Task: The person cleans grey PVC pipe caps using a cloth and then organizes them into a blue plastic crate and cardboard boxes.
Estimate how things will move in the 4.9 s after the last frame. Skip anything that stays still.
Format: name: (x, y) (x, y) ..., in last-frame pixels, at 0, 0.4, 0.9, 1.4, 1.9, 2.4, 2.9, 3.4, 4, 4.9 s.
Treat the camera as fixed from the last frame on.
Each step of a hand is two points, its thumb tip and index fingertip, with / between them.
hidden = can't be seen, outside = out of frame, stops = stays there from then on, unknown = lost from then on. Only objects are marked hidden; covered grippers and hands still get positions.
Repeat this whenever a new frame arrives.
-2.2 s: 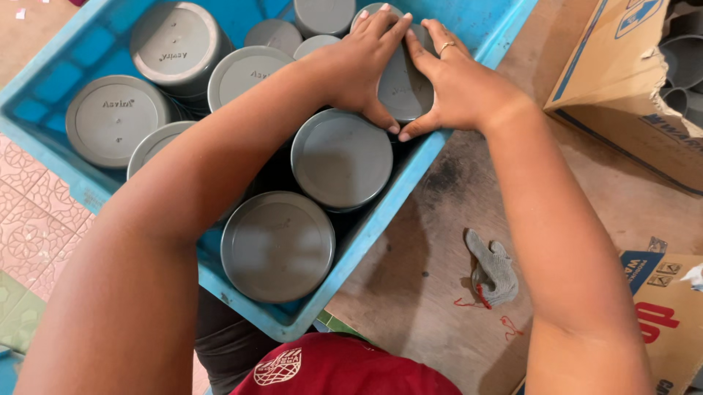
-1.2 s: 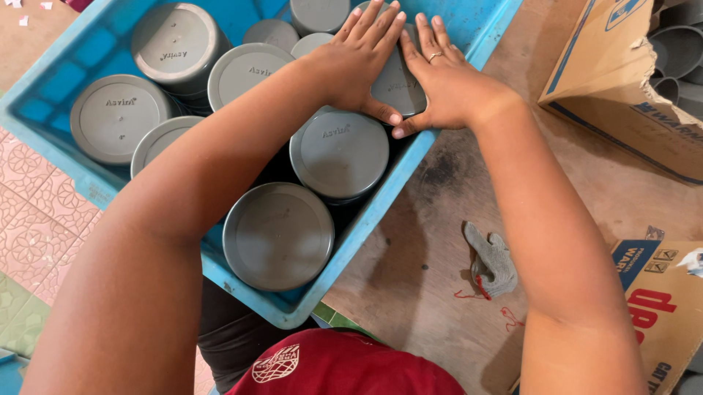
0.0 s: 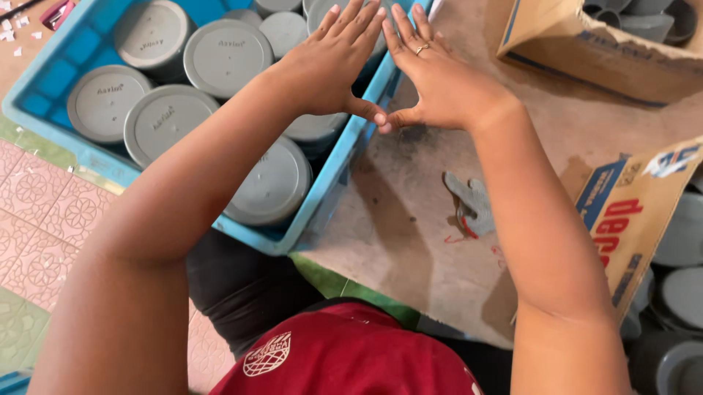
grey PVC pipe cap: hidden hidden outside outside outside outside outside outside outside (561, 216)
left hand: (387, 126)/(383, 13) (416, 237)/(413, 123) (425, 291)/(449, 229) (574, 302)/(652, 219) outside outside (691, 261)/outside (678, 261)/outside (683, 255)/outside (524, 255)/(596, 183)
right hand: (378, 129)/(385, 17) (409, 238)/(418, 134) (427, 298)/(448, 234) (575, 308)/(652, 230) outside outside outside outside (687, 264)/outside (528, 263)/(603, 187)

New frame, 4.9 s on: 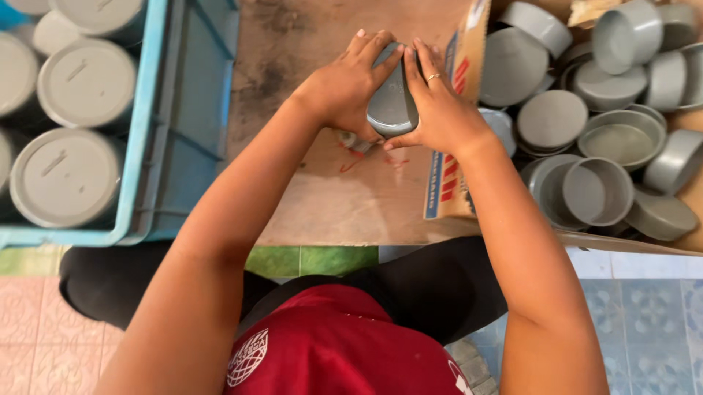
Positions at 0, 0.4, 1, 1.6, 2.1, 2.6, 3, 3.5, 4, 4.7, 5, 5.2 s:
grey PVC pipe cap: (391, 94) (332, 152) (313, 177) (310, 171) (311, 171) (311, 169) (310, 169) (311, 171) (314, 167) stops
grey cloth glove: (358, 140) (358, 140) (358, 140) (336, 116) (364, 123) (356, 138) (354, 144) (357, 142) (359, 145) (356, 154) stops
left hand: (382, 146)/(402, 49) (332, 194)/(334, 118) (310, 212)/(317, 149) (314, 208)/(313, 144) (315, 207)/(313, 143) (318, 204)/(306, 137) stops
right hand: (386, 151)/(409, 50) (337, 199)/(340, 118) (324, 215)/(321, 150) (322, 134)/(324, 108) (336, 136)/(330, 123) (343, 162)/(321, 148) (314, 178)/(315, 154) (312, 170)/(321, 146) (315, 180)/(326, 154) (313, 200)/(321, 170) (308, 206)/(319, 173) (313, 197)/(323, 168)

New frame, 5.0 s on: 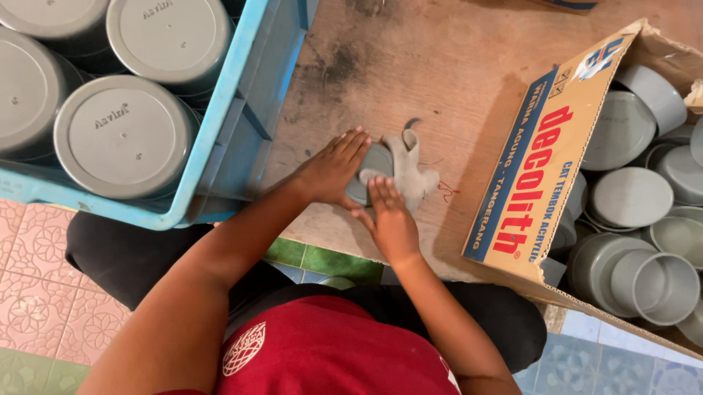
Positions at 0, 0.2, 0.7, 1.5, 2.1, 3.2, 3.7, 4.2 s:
grey cloth glove: (409, 171) (412, 170) (411, 170) (408, 173) (407, 174) (411, 158) stops
right hand: (351, 214)/(370, 181) (358, 205)/(373, 176) (356, 204)/(372, 173) (352, 212)/(368, 179) (350, 215)/(366, 183) (354, 174)/(370, 145) stops

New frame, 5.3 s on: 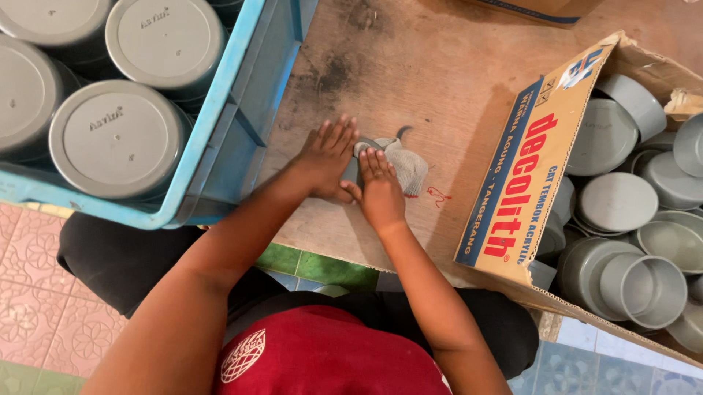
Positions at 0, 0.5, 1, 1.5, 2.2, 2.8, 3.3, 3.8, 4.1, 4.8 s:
left hand: (351, 201)/(357, 133) (355, 204)/(350, 132) (357, 203)/(350, 131) (366, 201)/(348, 131) (359, 200)/(349, 132) (361, 205)/(355, 134) (349, 202)/(364, 132) (353, 199)/(348, 129) (359, 203)/(349, 132) (353, 207)/(355, 136)
right hand: (341, 184)/(362, 153) (351, 192)/(361, 164) (346, 206)/(359, 172) (348, 194)/(361, 164) (342, 206)/(363, 172) (345, 204)/(360, 172) (345, 186)/(365, 156) (343, 179)/(364, 149) (345, 171)/(365, 142) (340, 199)/(358, 166)

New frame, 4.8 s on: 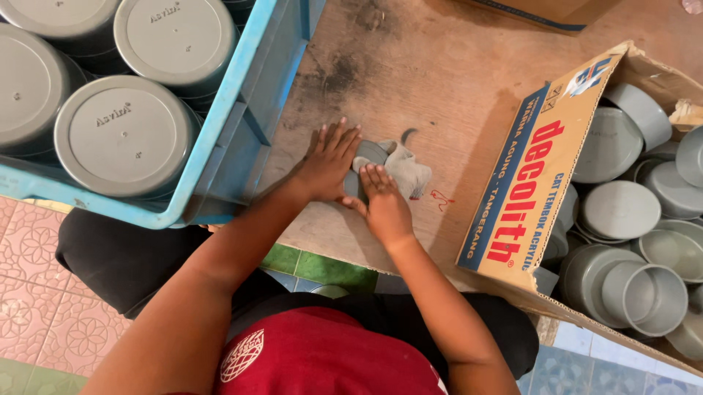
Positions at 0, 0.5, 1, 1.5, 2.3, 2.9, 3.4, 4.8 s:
grey cloth glove: (403, 171) (406, 167) (404, 158) (406, 160) (406, 157) (401, 155) (406, 164) (407, 159)
left hand: (356, 209)/(359, 138) (346, 200)/(370, 133) (358, 201)/(350, 133) (354, 205)/(358, 133) (363, 201)/(341, 126) stops
right hand: (343, 201)/(362, 168) (347, 184)/(365, 155) (346, 169)/(359, 142) (356, 180)/(365, 150) (353, 166)/(363, 139) (347, 169)/(355, 142) (361, 195)/(366, 168) (353, 173)/(371, 146)

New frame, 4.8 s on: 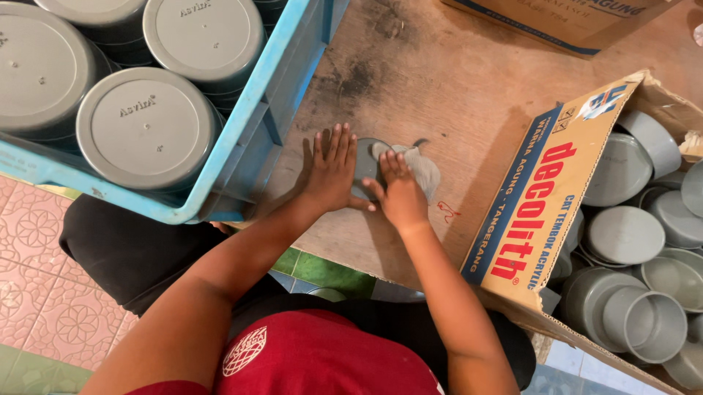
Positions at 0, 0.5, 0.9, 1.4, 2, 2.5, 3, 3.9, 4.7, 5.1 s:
grey cloth glove: (417, 171) (415, 178) (413, 172) (410, 164) (405, 165) (412, 167) (411, 172) (406, 161) (405, 167) (401, 158)
left hand: (371, 210)/(355, 137) (362, 206)/(348, 139) (363, 202)/(352, 139) (361, 207)/(359, 135) (358, 203)/(349, 130) (364, 208)/(343, 135) (362, 203)/(345, 136) stops
right hand: (363, 181)/(382, 155) (357, 201)/(374, 172) (354, 190)/(370, 161) (351, 167)/(369, 139) (343, 171)/(359, 144) (359, 182)/(374, 152) (356, 198)/(369, 168) (346, 164)/(363, 135) (347, 188)/(358, 159) (344, 166)/(355, 139)

